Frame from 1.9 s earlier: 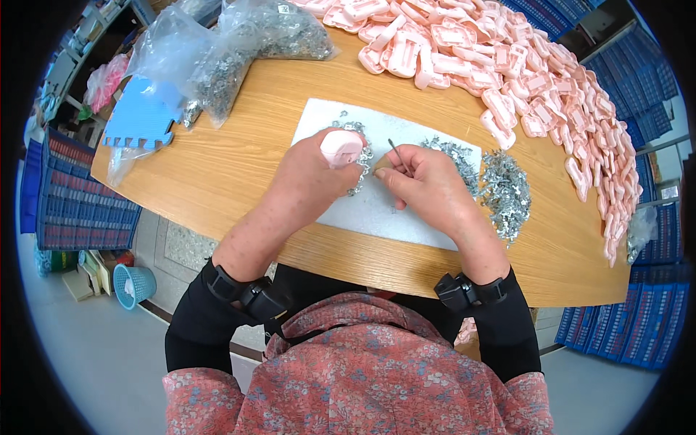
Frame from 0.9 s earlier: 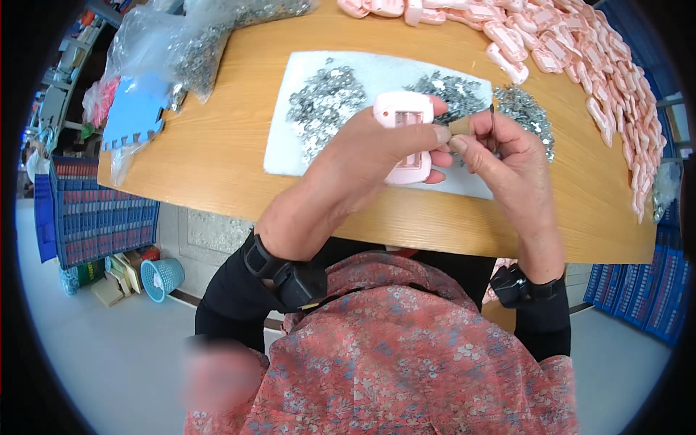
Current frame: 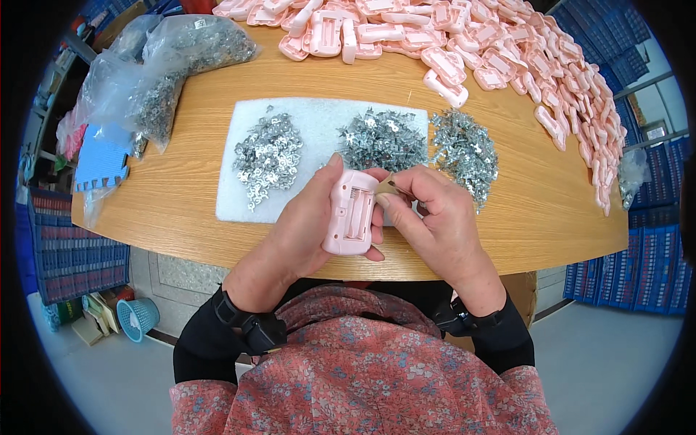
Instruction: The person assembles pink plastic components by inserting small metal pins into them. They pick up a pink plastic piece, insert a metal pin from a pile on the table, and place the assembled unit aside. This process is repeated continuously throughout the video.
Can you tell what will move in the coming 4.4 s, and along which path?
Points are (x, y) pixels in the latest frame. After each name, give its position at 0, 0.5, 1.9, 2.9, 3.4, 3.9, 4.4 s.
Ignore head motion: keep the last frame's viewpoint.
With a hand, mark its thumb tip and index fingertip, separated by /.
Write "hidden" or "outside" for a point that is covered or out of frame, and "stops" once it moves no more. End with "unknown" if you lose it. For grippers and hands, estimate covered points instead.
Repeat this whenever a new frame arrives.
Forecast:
pink plastic shell: (351, 212) (358, 214) (373, 224) (319, 224) (362, 188) (372, 269) (339, 232)
metal tweezers: (405, 194) (376, 209) (422, 184) (393, 187) (404, 227) (414, 264) (484, 201)
small metal contact: (376, 196) (362, 199) hidden hidden hidden hidden (324, 250)
left hand: (332, 156)/(386, 175) (340, 159)/(388, 180) (373, 214)/(377, 176) (334, 191)/(344, 222) (341, 167)/(352, 147) (387, 260)/(402, 244) (335, 192)/(365, 203)
right hand: (387, 199)/(389, 188) (381, 206)/(381, 191) (387, 200)/(390, 187) (357, 202)/(353, 190) (367, 239)/(379, 218) (396, 274)/(395, 256) (472, 198)/(476, 191)

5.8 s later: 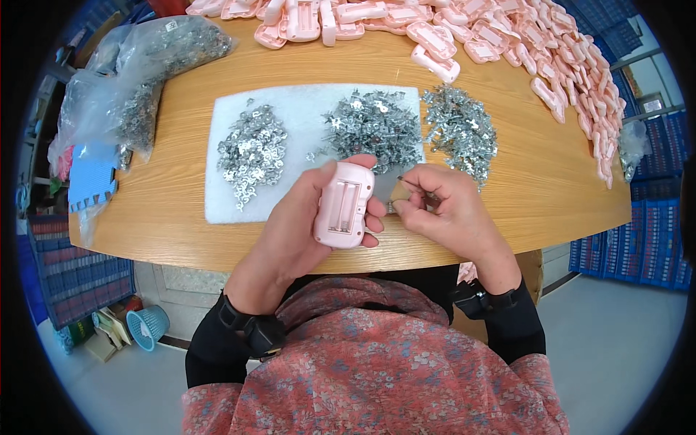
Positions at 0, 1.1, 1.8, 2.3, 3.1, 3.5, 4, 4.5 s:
pink plastic shell: (344, 204) (330, 200) (325, 202) (343, 205) (357, 208) (352, 207) stops
metal tweezers: (419, 189) (406, 178) (459, 190) (473, 197) (474, 195) (434, 192) (462, 187) (461, 181)
small metal contact: (334, 229) (323, 225) (318, 227) (334, 229) (347, 232) hidden hidden hidden
left hand: (331, 165)/(372, 164) (343, 186)/(358, 166) (341, 188)/(350, 168) (363, 192)/(370, 172) (374, 201)/(386, 178) (368, 199)/(380, 177) stops
right hand: (399, 209)/(401, 196) (407, 188)/(412, 181) (456, 192)/(458, 181) (469, 201)/(471, 191) (468, 198)/(473, 193) (429, 197)/(434, 189) (457, 189)/(458, 181) (449, 185)/(451, 178)

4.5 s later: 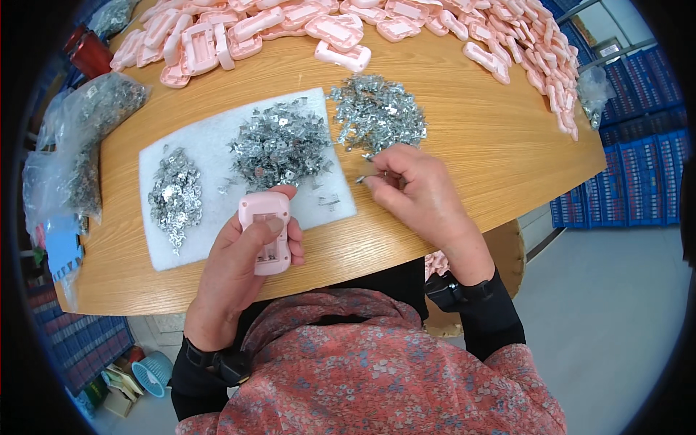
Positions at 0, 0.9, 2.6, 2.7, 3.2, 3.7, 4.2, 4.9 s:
pink plastic shell: (265, 232) (265, 235) (289, 236) (293, 236) (300, 237) (300, 242) (306, 245) (242, 242)
metal tweezers: (386, 175) (398, 182) (339, 203) (334, 204) (318, 215) (333, 210) (338, 202) (321, 204)
small metal contact: (362, 179) (381, 177) (307, 217) (302, 214) (298, 212) (304, 220) hidden hidden
left hand: (275, 221)/(291, 193) (279, 227)/(292, 196) (257, 188)/(314, 193) (264, 190)/(316, 193) (273, 191)/(319, 197) (271, 191)/(315, 190) (286, 231)/(295, 190) (241, 210)/(283, 204)
right hand: (372, 183)/(374, 175) (388, 186)/(394, 179) (309, 216)/(306, 199) (305, 217)/(303, 202) (314, 221)/(322, 214) (305, 224)/(312, 219) (310, 224)/(314, 215) (283, 219)/(285, 192)

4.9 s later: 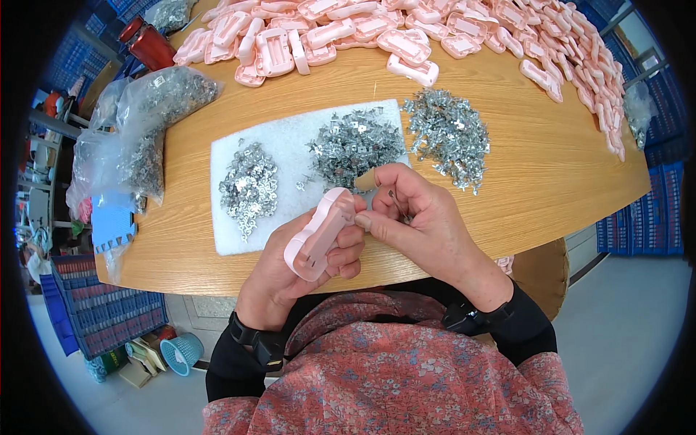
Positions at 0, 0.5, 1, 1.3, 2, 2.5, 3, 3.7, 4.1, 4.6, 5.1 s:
pink plastic shell: (320, 234) (316, 226) (314, 215) (321, 216) (373, 214) (410, 236) (465, 243) hidden hidden hidden hidden
pink plastic shell: (298, 51) (298, 51) (298, 51) (298, 51) (298, 51) (298, 51) (298, 51) (296, 56) (338, 114) (374, 183) (245, 227)
metal tweezers: (398, 206) (398, 215) (358, 298) (395, 221) (489, 231) (460, 195) hidden hidden hidden (429, 147) (395, 205)
left hand: (322, 204)/(361, 202) (318, 198)/(352, 198) (314, 187)/(354, 180) (321, 187)/(362, 186) (381, 189)/(430, 196) (386, 212)/(422, 239) (363, 171)/(391, 198) (292, 54)/(274, 64) (306, 122)/(303, 126) (384, 207)/(364, 125) (222, 204)/(259, 176)
right hand: (362, 216)/(365, 192) (366, 221)/(370, 203) (351, 269)/(339, 259) (385, 238)/(382, 213) (452, 236)/(450, 220) (420, 221)/(418, 214) (481, 230)/(487, 229) (571, 250)/(567, 254) (472, 167)/(461, 150) (395, 164)/(390, 143) (380, 209)/(379, 201)

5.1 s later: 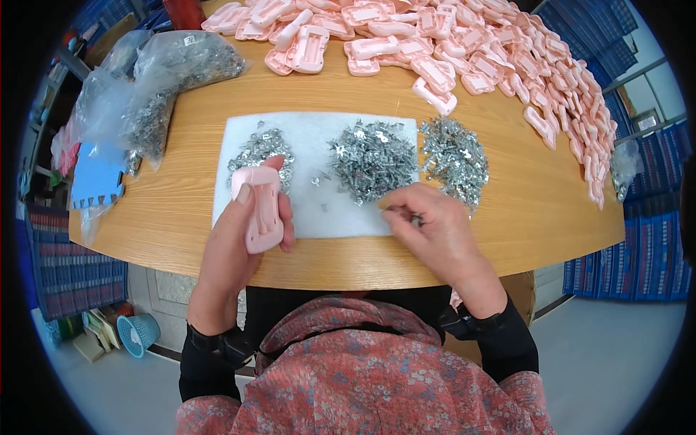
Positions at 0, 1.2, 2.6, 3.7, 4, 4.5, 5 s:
pink plastic shell: (259, 209) (300, 228) (372, 204) (378, 204) (385, 244) (377, 233) (375, 234)
metal tweezers: (407, 214) (462, 214) (436, 206) (439, 207) (429, 245) (433, 226) (407, 215)
small metal contact: hidden (451, 204) (404, 213) (406, 226) (404, 257) (407, 227) (386, 214)
left hand: (243, 180)/(279, 161) (298, 220)/(303, 190) (399, 217)/(398, 182) (347, 170)/(391, 161) (381, 237)/(404, 230) (371, 213)/(402, 201) (368, 209)/(391, 201)
right hand: (392, 216)/(392, 208) (455, 216)/(463, 211) (414, 224)/(410, 221) (410, 231)/(408, 228) (419, 259)/(418, 250) (415, 233)/(428, 227) (399, 227)/(408, 220)

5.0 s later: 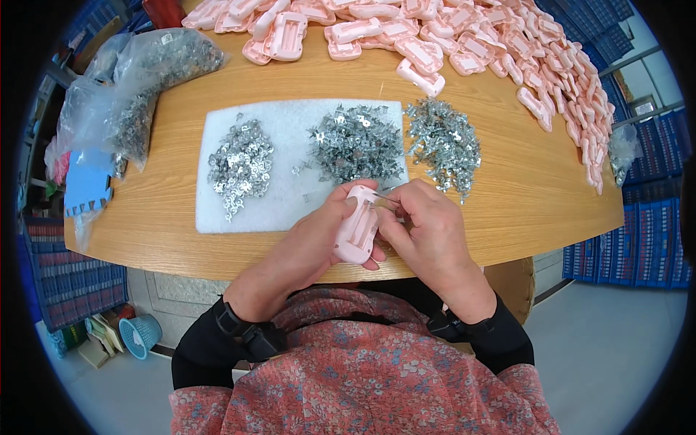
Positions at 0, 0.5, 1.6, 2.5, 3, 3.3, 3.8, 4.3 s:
pink plastic shell: (358, 224) (359, 225) (361, 229) (365, 238) stops
metal tweezers: (391, 202) (404, 203) (407, 204) (402, 204) (395, 214) (398, 209) (399, 215) (405, 203)
left hand: (350, 198)/(376, 189) (351, 200)/(376, 189) (355, 203)/(380, 191) (366, 210)/(379, 193) (365, 212)/(384, 196) (363, 207)/(383, 193) (364, 209)/(384, 194) (364, 207)/(388, 197)

